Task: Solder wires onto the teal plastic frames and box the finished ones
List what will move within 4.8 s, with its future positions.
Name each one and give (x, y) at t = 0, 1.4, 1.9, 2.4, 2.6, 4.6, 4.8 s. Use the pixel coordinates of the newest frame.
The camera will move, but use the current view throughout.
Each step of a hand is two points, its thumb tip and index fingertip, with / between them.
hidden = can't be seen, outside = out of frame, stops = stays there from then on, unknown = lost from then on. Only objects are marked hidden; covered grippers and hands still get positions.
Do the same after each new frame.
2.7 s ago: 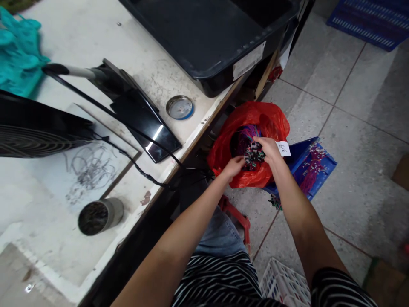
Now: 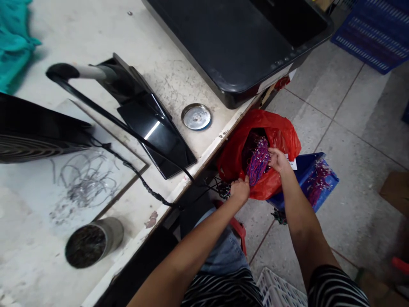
bundle of red and blue LED wires: (257, 165) (264, 171) (262, 169) (261, 167) (261, 168) hidden hidden
left hand: (243, 184)/(246, 177) (259, 181)/(262, 176) unknown
right hand: (266, 147)/(264, 151) (266, 153)/(265, 147) (262, 152)/(263, 148) (258, 151)/(260, 147) (258, 150)/(260, 147) unknown

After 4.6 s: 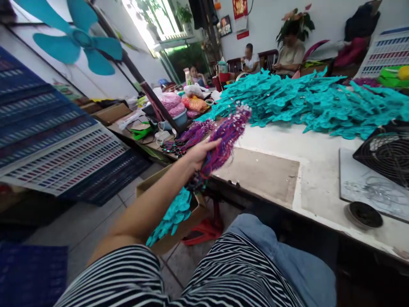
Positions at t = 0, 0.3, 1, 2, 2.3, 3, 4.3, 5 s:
bundle of red and blue LED wires: hidden hidden (280, 159) (244, 164) (243, 166) (255, 161) (243, 169) (241, 159)
bundle of red and blue LED wires: (219, 145) (189, 130) (198, 139) stops
left hand: (222, 140)/(224, 137) (194, 119)/(193, 118) (206, 142)/(202, 133) (262, 145)/(256, 147) unknown

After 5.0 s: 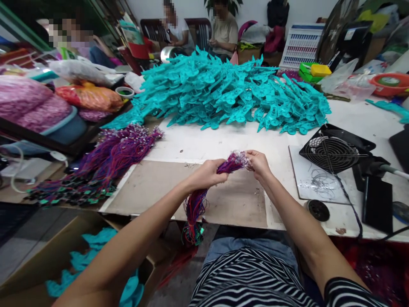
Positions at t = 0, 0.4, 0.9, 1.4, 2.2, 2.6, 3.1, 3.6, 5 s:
bundle of red and blue LED wires: (201, 193) (205, 189) (203, 189) (206, 187) (208, 187) (207, 187) (208, 187) (209, 190) (212, 190)
left hand: (226, 175)/(227, 174) (227, 163)/(223, 161) (224, 158)/(218, 163) (224, 162)/(224, 164) (227, 160)/(223, 163) (226, 162)/(223, 164) (223, 159)/(225, 160) (222, 158)/(218, 160) (233, 151)/(233, 153)
right hand: (239, 152)/(243, 155) (238, 149)/(242, 151) (233, 147)/(237, 150) (231, 152)/(238, 158) (235, 153)/(239, 158) (234, 152)/(239, 156) (234, 158)/(235, 158) (234, 153)/(237, 154) (242, 156)/(243, 158)

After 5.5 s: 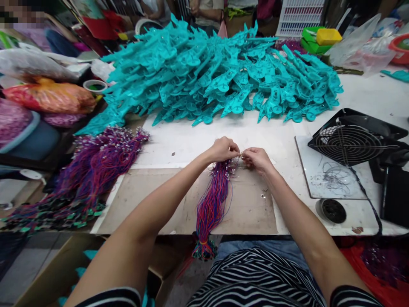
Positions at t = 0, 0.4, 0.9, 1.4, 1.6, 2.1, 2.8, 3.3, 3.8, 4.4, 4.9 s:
left hand: (237, 154)/(238, 156) (225, 140)/(226, 142) (238, 158)/(242, 158) (238, 156)/(239, 159) (237, 156)/(238, 158) (235, 154)/(236, 157) (231, 177)/(229, 153) (199, 188)/(203, 170) (196, 185)/(196, 163) (223, 164)/(228, 159) (223, 161)/(225, 158)
right hand: (241, 154)/(243, 155) (245, 155)/(247, 156) (245, 155)/(246, 153) (242, 158)/(242, 158) (242, 158)/(243, 159) (239, 159)/(237, 162) (234, 164)/(237, 167) (230, 170)/(236, 171) (242, 168)/(246, 170) (245, 167)/(247, 170) (232, 157)/(230, 158)

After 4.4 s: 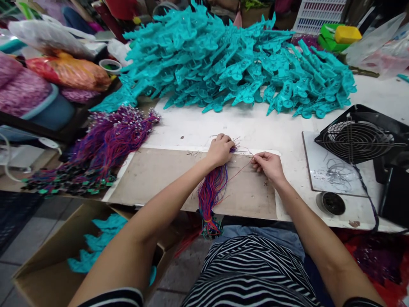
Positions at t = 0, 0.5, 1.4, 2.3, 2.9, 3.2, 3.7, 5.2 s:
left hand: (230, 152)/(234, 148) (230, 149)/(232, 147) (218, 144)/(219, 143) (229, 157)/(227, 150) (246, 156)/(246, 156) (247, 158)/(246, 158) (249, 163)/(246, 162) (243, 173)/(245, 180)
right hand: (251, 155)/(253, 159) (239, 146)/(237, 147) (229, 140)/(227, 145) (253, 142)/(254, 144) (254, 149)/(255, 146) (248, 157)/(249, 161) (259, 152)/(261, 157) (251, 158)/(254, 163)

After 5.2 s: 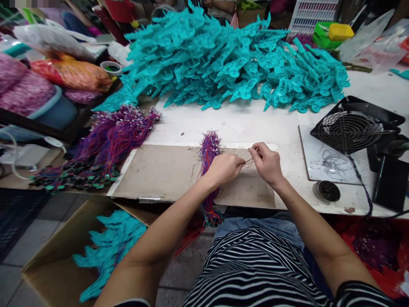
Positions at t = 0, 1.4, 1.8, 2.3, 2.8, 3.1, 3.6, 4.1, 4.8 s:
bundle of red and blue LED wires: (208, 172) (208, 172) (208, 172) (219, 181) (242, 160) (240, 157) (240, 153) (239, 152) (237, 150)
left hand: (242, 164)/(244, 171) (232, 143)/(236, 146) (190, 169)/(188, 169) (231, 206)/(233, 209) (253, 179)/(254, 174) (270, 179)/(266, 177) (271, 154)/(269, 154) (267, 151)/(267, 150) (265, 147)/(264, 149)
right hand: (249, 148)/(252, 153) (251, 169)/(249, 170) (253, 181)/(249, 180) (243, 200)/(240, 199) (271, 182)/(271, 177) (273, 175)/(271, 172) (279, 150)/(274, 151) (274, 147)/(272, 148) (279, 145)/(280, 148)

